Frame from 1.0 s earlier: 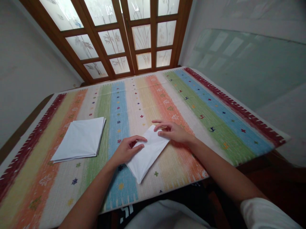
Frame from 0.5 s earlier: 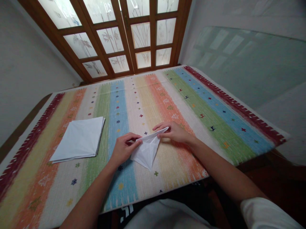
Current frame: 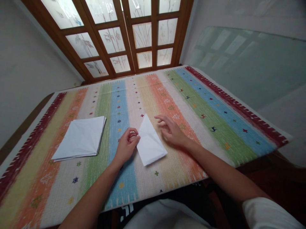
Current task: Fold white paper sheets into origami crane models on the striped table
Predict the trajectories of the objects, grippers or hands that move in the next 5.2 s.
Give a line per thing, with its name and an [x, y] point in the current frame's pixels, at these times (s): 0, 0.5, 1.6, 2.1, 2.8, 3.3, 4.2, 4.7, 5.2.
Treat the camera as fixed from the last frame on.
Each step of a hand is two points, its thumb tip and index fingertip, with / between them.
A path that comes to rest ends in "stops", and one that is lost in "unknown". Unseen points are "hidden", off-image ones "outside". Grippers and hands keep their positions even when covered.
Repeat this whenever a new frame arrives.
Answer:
folded white origami paper: [150, 143] [143, 131] [148, 132] [148, 132] [149, 131] [146, 130] [145, 134] [144, 134] [148, 137]
left hand: [141, 138]/[138, 134] [138, 135]/[138, 131] [140, 140]/[144, 134] [144, 142]/[144, 134] [145, 142]/[146, 135] [143, 140]/[143, 135] [143, 141]/[145, 135] [140, 139]/[142, 134] [146, 141]/[142, 138]
right hand: [159, 130]/[153, 120] [153, 140]/[149, 139] [157, 132]/[151, 133] [157, 137]/[152, 133] [152, 134]/[152, 133] [154, 139]/[151, 134] [153, 139]/[150, 132] [152, 139]/[151, 135] [152, 140]/[150, 139]

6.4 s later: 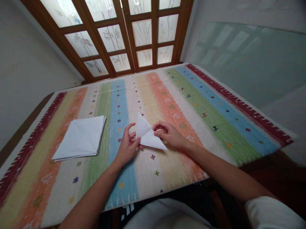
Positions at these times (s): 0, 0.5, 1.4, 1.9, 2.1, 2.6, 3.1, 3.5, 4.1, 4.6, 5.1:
folded white origami paper: [148, 134] [150, 138] [153, 143] [152, 144] [152, 146] [152, 152] [149, 144] [150, 144] [150, 139] [156, 145] [147, 135]
left hand: [142, 137]/[136, 126] [144, 140]/[142, 136] [146, 148]/[147, 137] [145, 141]/[145, 140] [145, 142]/[146, 141] [150, 139]/[142, 138] [139, 139]/[137, 133] [143, 137]/[138, 130] [141, 143]/[144, 136] [151, 144]/[141, 123] [142, 136]/[131, 123]
right hand: [153, 134]/[154, 131] [153, 136]/[154, 131] [154, 133]/[154, 127] [152, 135]/[152, 129] [151, 138]/[152, 131] [150, 142]/[149, 139] [153, 137]/[151, 133] [153, 133]/[152, 125] [153, 140]/[150, 138] [152, 144]/[149, 141] [157, 139]/[152, 133]

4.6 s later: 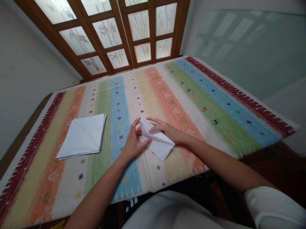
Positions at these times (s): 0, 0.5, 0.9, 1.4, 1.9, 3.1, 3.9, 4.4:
folded white origami paper: [156, 141] [148, 131] [147, 131] [147, 131] [150, 134] [154, 138] [158, 142] [152, 138]
left hand: [152, 140]/[141, 120] [143, 133]/[131, 119] [141, 131]/[141, 128] [148, 138]/[142, 134] [147, 137]/[144, 132] [150, 138]/[149, 131] [150, 140]/[150, 140] [147, 139]/[147, 142]
right hand: [153, 140]/[149, 137] [158, 135]/[153, 129] [155, 132]/[154, 130] [155, 136]/[150, 129] [154, 133]/[153, 133] [154, 135]/[149, 129] [155, 135]/[152, 135] [155, 136]/[154, 137]

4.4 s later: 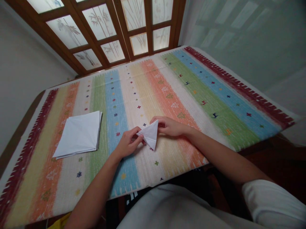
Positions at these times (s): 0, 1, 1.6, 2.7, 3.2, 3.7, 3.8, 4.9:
folded white origami paper: [150, 134] [149, 144] [148, 143] [146, 136] [147, 135] [145, 129] stops
left hand: [144, 136]/[144, 139] [147, 156]/[140, 154] [148, 157]/[144, 152] [140, 136]/[138, 125] [148, 139]/[144, 130] [145, 136]/[145, 127] [142, 136]/[145, 129] [142, 136]/[142, 137]
right hand: [153, 133]/[152, 133] [156, 145]/[157, 145] [154, 148]/[156, 144] [151, 136]/[143, 122] [151, 138]/[142, 127] [151, 144]/[142, 128] [153, 140]/[145, 130] [150, 131]/[153, 132]

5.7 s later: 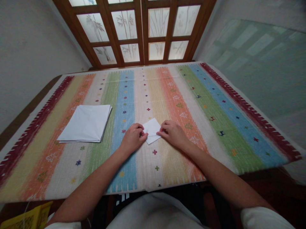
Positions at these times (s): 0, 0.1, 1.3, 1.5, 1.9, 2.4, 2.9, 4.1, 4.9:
left hand: [146, 134]/[143, 139] [146, 134]/[143, 138] [148, 134]/[150, 131] [148, 134]/[151, 130] [147, 132]/[150, 124] [148, 132]/[151, 129] [146, 134]/[152, 129] [149, 135]/[148, 135] [152, 141]/[148, 138]
right hand: [157, 132]/[161, 134] [157, 133]/[161, 134] [160, 129]/[156, 120] [160, 129]/[156, 119] [159, 131]/[154, 131] [157, 134]/[153, 134] [161, 136]/[156, 136] [162, 130]/[157, 125] [160, 135]/[160, 137]

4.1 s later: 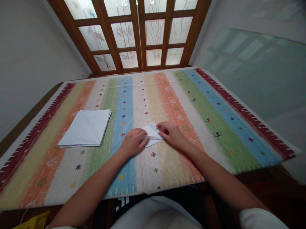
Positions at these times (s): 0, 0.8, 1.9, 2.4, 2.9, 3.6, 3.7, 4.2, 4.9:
left hand: [148, 138]/[147, 138] [151, 144]/[147, 140] [145, 135]/[147, 127] [141, 138]/[151, 131] [139, 138]/[144, 138] [140, 140]/[140, 139] [140, 140]/[142, 139] [142, 141]/[140, 141] [139, 137]/[138, 137]
right hand: [160, 133]/[155, 128] [158, 137]/[159, 139] [149, 147]/[152, 142] [151, 140]/[151, 141] [151, 140]/[152, 142] [152, 141]/[153, 143] [152, 141]/[153, 143] [152, 140]/[153, 142] [150, 140]/[152, 142]

